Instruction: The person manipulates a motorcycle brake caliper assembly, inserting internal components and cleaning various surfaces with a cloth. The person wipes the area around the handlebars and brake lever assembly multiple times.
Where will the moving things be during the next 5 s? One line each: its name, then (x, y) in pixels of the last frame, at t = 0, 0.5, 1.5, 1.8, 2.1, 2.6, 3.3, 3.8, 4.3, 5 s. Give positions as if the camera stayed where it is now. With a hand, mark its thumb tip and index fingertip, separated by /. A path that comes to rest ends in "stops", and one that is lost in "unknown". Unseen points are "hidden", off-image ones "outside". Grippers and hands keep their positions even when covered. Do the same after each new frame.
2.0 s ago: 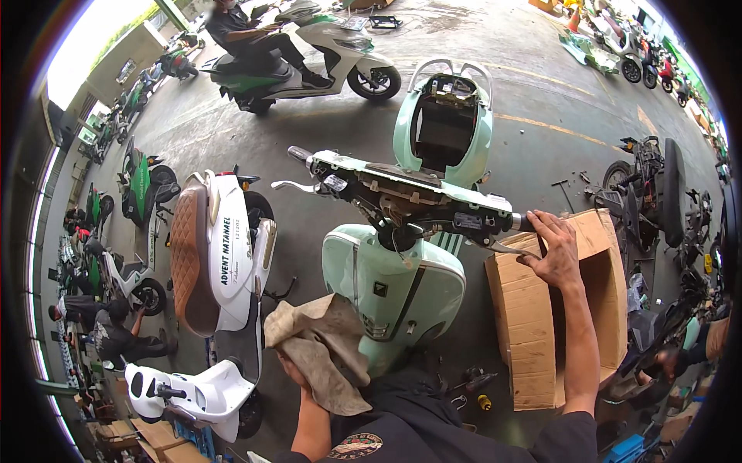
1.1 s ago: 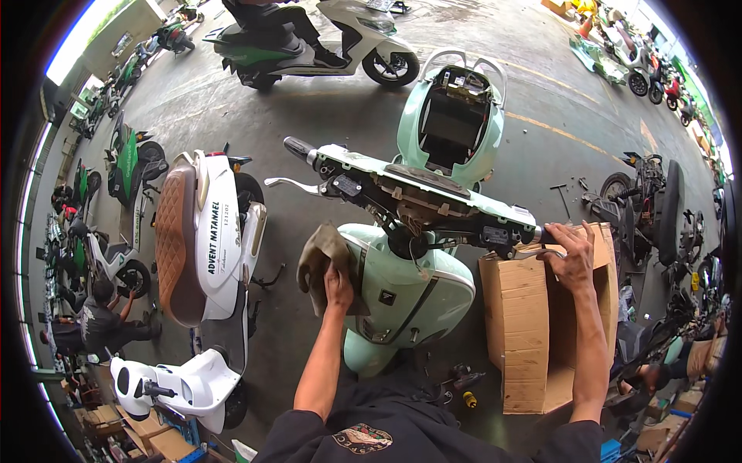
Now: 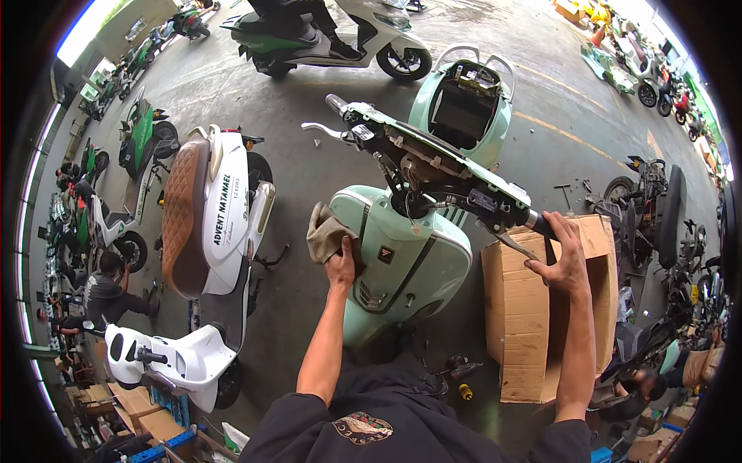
beige cleaning cloth: (327, 235) (328, 227) (323, 218) (315, 215) (322, 222) (336, 235) (363, 216) (382, 269) (397, 329) (439, 226)
silver brake lever: (521, 249) (519, 247) (519, 250) (522, 244) (522, 251) (520, 241) (516, 245) (516, 240) (506, 244) (505, 234)
left hand: (346, 236)/(336, 231) (338, 209)/(331, 207) (334, 208)/(331, 208) (324, 205)/(321, 205) (344, 216)/(342, 216) (378, 230)/(377, 232) (423, 233)/(402, 238) (393, 290)/(385, 276) (366, 285)/(386, 289) (458, 247)/(463, 226)
right hand: (533, 264)/(548, 213) (534, 262)/(548, 212) (532, 267)/(549, 214) (532, 265)/(549, 214) (534, 263)/(547, 213) (538, 250)/(549, 214) (529, 259)/(544, 213) (526, 254)/(539, 212) (521, 252)/(537, 211) (522, 247)/(535, 210)

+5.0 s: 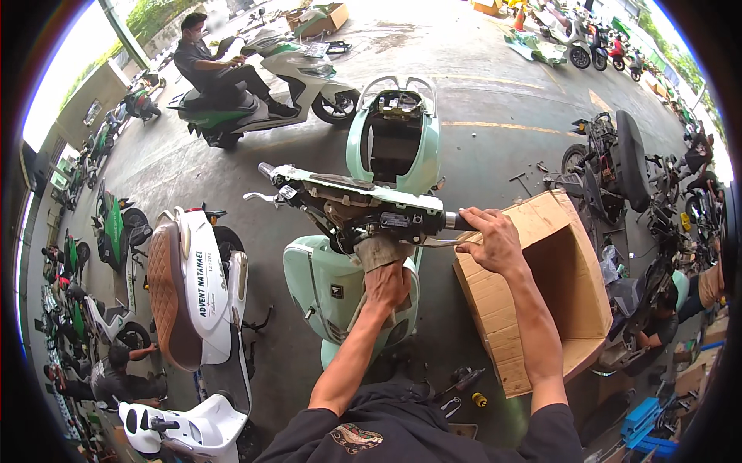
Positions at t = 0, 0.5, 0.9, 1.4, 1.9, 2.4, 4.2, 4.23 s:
beige cleaning cloth: (383, 255) (384, 307) (386, 298) (397, 291) (388, 257) (395, 285) stops
mint green scooter handlebar: (350, 197) (372, 204) (365, 200) (359, 199) (355, 199) stops
left hand: (406, 268)/(405, 248) (393, 253)/(379, 236) (392, 247)/(385, 231) (411, 240)/(394, 218) (413, 272)/(396, 243) (410, 267)/(399, 240) (386, 225)/(391, 210) (385, 222)/(389, 210)

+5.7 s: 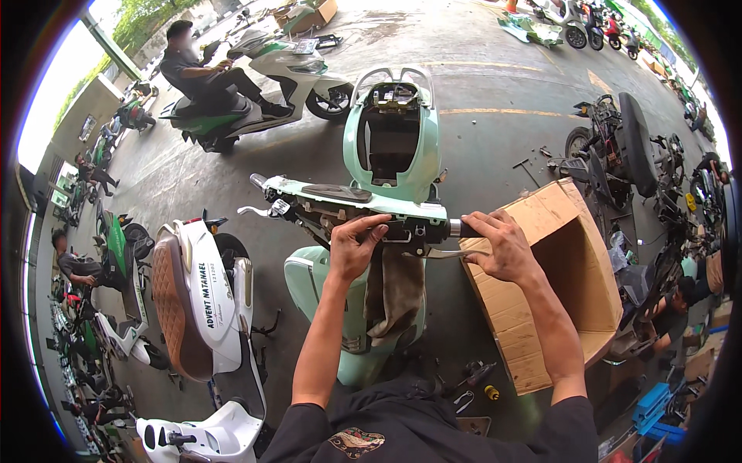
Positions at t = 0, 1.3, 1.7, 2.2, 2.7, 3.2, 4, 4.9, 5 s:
mint green scooter handlebar: (348, 203) (358, 221) (359, 219) (358, 219) (358, 219) (358, 219) (358, 215) stops
silver brake lever: (450, 253) (465, 268) (463, 264) (457, 276) (461, 266) stops
black brake reservoir cap: (378, 229) (381, 248) (382, 245) (382, 245) (383, 245) (383, 244) (382, 240) stops
left hand: (386, 228)/(387, 216) (385, 244)/(387, 229) (387, 243)/(388, 228) (387, 243)/(388, 228) (387, 243)/(387, 231) (388, 244)/(388, 231) (386, 240)/(387, 228) stops
right hand: (470, 266)/(467, 216) (488, 277)/(481, 224) (490, 273)/(479, 223) (485, 270)/(477, 225) (488, 270)/(479, 224) (488, 271)/(478, 226) (485, 268)/(475, 222) stops

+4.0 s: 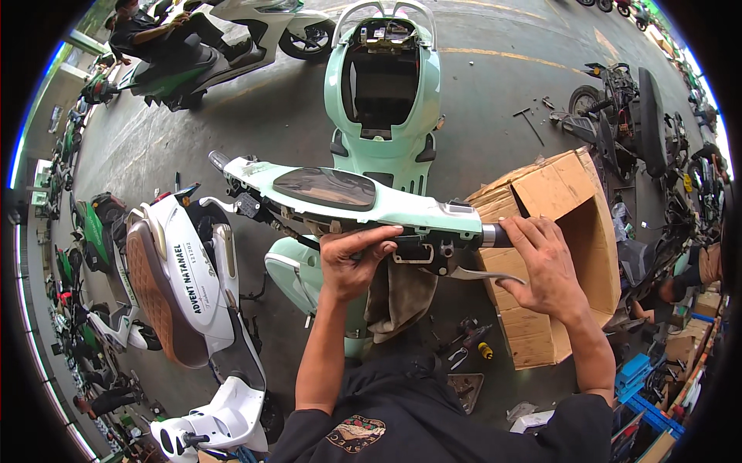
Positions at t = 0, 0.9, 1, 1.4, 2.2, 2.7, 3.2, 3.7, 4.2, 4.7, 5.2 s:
mint green scooter handlebar: (352, 200) (350, 197) (348, 197) (348, 195) (353, 194) (347, 194) (344, 191) (342, 189) (341, 193) (349, 189) (324, 203)
silver brake lever: (482, 274) (477, 273) (476, 273) (479, 264) (482, 256) (474, 268) (472, 265) (474, 243) (473, 253) (476, 238) (468, 263)
black brake reservoir cap: (386, 240) (384, 240) (384, 241) (383, 241) (388, 239) (382, 241) (381, 245) (389, 242) (414, 251) (412, 258) (412, 258)
left hand: (393, 242)/(395, 228) (395, 237)/(396, 221) (393, 237)/(394, 221) (393, 235)/(394, 220) (395, 232)/(396, 217) (392, 230)/(392, 214) (391, 228)/(392, 213) (392, 227)/(392, 210) (399, 242)/(403, 224) (385, 267)/(379, 233) (342, 390)/(338, 386)
right hand: (508, 272)/(505, 220) (507, 273)/(504, 221) (505, 270)/(504, 220) (504, 270)/(500, 213) (506, 266)/(503, 211) (504, 258)/(501, 214) (502, 255)/(501, 211) (502, 247)/(497, 205) (494, 257)/(496, 206) (492, 250)/(492, 201) (494, 280)/(501, 217)

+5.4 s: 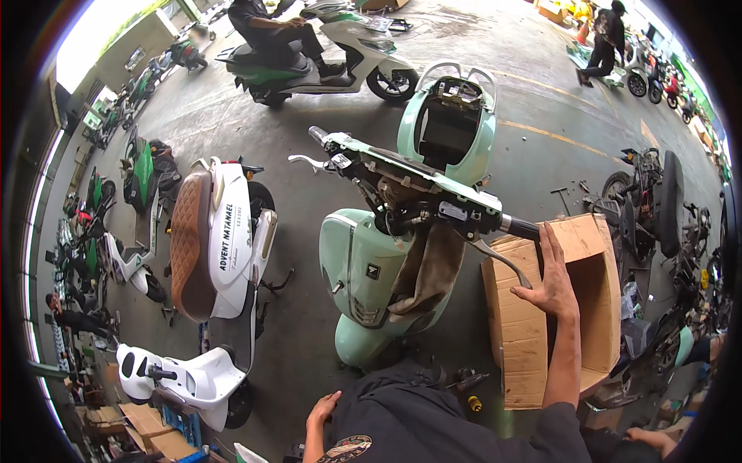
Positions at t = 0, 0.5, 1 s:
silver brake lever: (506, 262) (514, 231) (503, 236)
left hand: (340, 391)/(335, 395) (339, 404)/(342, 405) (306, 388)/(307, 388)
right hand: (515, 290)/(542, 223) (533, 247)/(537, 213) (512, 263)/(536, 209)

